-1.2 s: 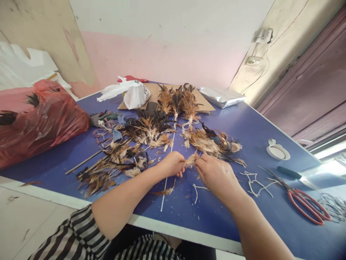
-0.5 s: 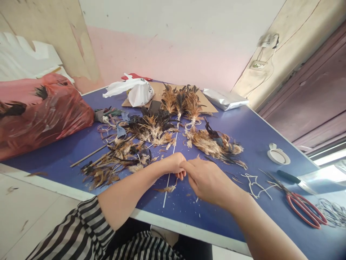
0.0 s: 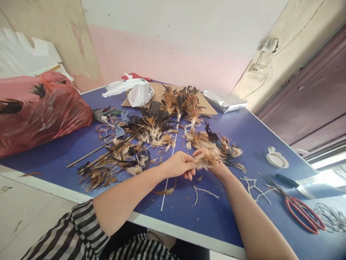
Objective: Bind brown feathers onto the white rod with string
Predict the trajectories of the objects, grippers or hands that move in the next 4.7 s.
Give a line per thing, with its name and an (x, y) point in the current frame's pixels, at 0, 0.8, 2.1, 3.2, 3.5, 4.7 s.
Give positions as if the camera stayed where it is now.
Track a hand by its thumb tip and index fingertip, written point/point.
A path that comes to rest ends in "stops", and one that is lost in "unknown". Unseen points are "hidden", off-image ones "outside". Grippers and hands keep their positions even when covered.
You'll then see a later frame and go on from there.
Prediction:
small bunch of brown feathers: (204, 159) (191, 168) (199, 180) (191, 149) (189, 158) (188, 161)
left hand: (200, 166)/(195, 173) (190, 169)/(186, 175) (191, 175)/(187, 178) (191, 157)/(192, 162) (189, 158)/(185, 163) (190, 167)/(190, 165)
right hand: (196, 160)/(194, 157) (194, 163)/(194, 166) (194, 167)/(195, 171) (193, 154)/(198, 158) (191, 157)/(196, 161) (194, 166)/(195, 169)

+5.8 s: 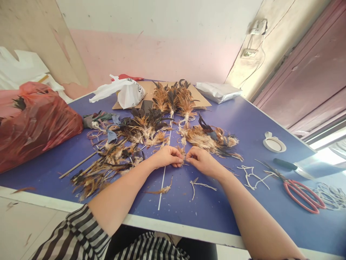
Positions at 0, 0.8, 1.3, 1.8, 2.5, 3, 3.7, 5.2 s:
small bunch of brown feathers: (184, 155) (183, 158) (182, 164) (181, 160) (182, 160) (182, 161) (184, 158) (183, 154)
left hand: (185, 162)/(183, 161) (183, 162)/(182, 160) (182, 163)/(184, 162) (182, 159)/(182, 160) (180, 157)/(181, 159) (179, 159)/(180, 160) (175, 157)/(177, 160) (178, 155)/(180, 153)
right hand: (189, 160)/(187, 161) (186, 164)/(185, 165) (184, 161)/(180, 158) (185, 162)/(181, 159) (185, 161)/(185, 161) (186, 161)/(185, 160) (192, 160)/(189, 158) (188, 152)/(189, 156)

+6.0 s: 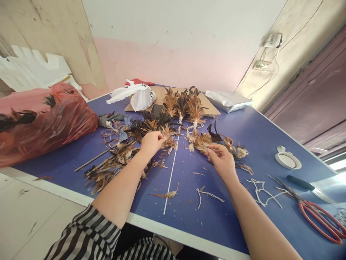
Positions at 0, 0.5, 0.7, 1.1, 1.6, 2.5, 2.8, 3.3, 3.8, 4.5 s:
small bunch of brown feathers: (204, 149) (215, 150) (212, 152) (211, 152) (194, 159) (192, 154) (193, 146) (188, 145) stops
left hand: (163, 140)/(163, 140) (182, 151)/(183, 152) (189, 160)/(190, 162) (193, 163)/(193, 164) (196, 159)/(193, 160) (190, 152)/(192, 153) (193, 156)/(194, 154) (190, 152)/(189, 154) (189, 153)/(187, 154) (192, 155)/(190, 155)
right hand: (209, 150)/(209, 148) (220, 151)/(219, 151) (216, 156)/(214, 155) (212, 155)/(214, 157) (193, 163)/(193, 166) (193, 161)/(195, 166) (194, 157)/(194, 159) (212, 151)/(211, 150) (209, 153)/(208, 155) (201, 154)/(203, 156)

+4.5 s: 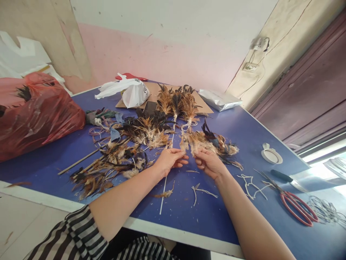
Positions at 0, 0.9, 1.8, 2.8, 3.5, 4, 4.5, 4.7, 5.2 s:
small bunch of brown feathers: (184, 145) (186, 150) (184, 147) (190, 146) (196, 151) (194, 153) (184, 145) (183, 144) (182, 142)
left hand: (187, 153)/(185, 153) (190, 157)/(189, 158) (187, 153)/(186, 155) (191, 157)/(191, 159) (192, 161)/(192, 163) (189, 163)/(190, 165) (187, 155)/(186, 158) (187, 152)/(185, 154) (185, 150)/(183, 151)
right hand: (196, 152)/(198, 154) (190, 157)/(190, 158) (188, 159)/(187, 158) (191, 156)/(191, 160) (191, 157)/(191, 158) (189, 158)/(188, 159) (202, 149)/(201, 148) (209, 148)/(208, 148) (202, 153)/(202, 155)

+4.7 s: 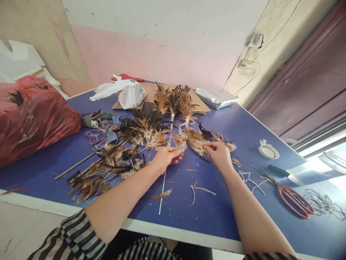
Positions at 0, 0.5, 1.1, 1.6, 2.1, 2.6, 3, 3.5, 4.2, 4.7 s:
small bunch of brown feathers: (180, 143) (179, 141) (180, 141) (197, 140) (198, 141) (198, 141) (199, 141) (202, 138) (188, 145) (186, 147)
left hand: (184, 151)/(183, 153) (182, 149)/(181, 151) (183, 149)/(184, 148) (196, 144)/(196, 143) (197, 145)/(196, 143) (195, 145)/(195, 144) (192, 142)/(189, 141) (202, 142)/(200, 142) (186, 153)/(185, 152) (185, 156)/(184, 155)
right hand: (206, 146)/(205, 146) (200, 151)/(200, 154) (201, 151)/(200, 152) (201, 151)/(201, 151) (200, 150)/(200, 150) (200, 151)/(200, 152) (207, 145)/(208, 146) (206, 145)/(206, 147) (187, 154)/(189, 158) (186, 154)/(187, 156)

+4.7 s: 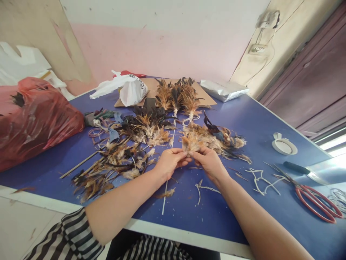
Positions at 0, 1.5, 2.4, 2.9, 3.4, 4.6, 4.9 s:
small bunch of brown feathers: (190, 144) (194, 143) (188, 143) (190, 145) (191, 143) (188, 141) (200, 150)
left hand: (189, 153)/(188, 152) (191, 153)/(192, 152) (188, 153)/(191, 153) (191, 155)/(192, 156) (193, 157)/(194, 157) (188, 152)/(188, 153) (199, 166)/(202, 169)
right hand: (190, 152)/(191, 154) (191, 151)/(191, 146) (190, 157)/(192, 156) (191, 159)/(194, 158) (193, 154)/(194, 153) (202, 159)/(200, 160) (221, 183)/(219, 184)

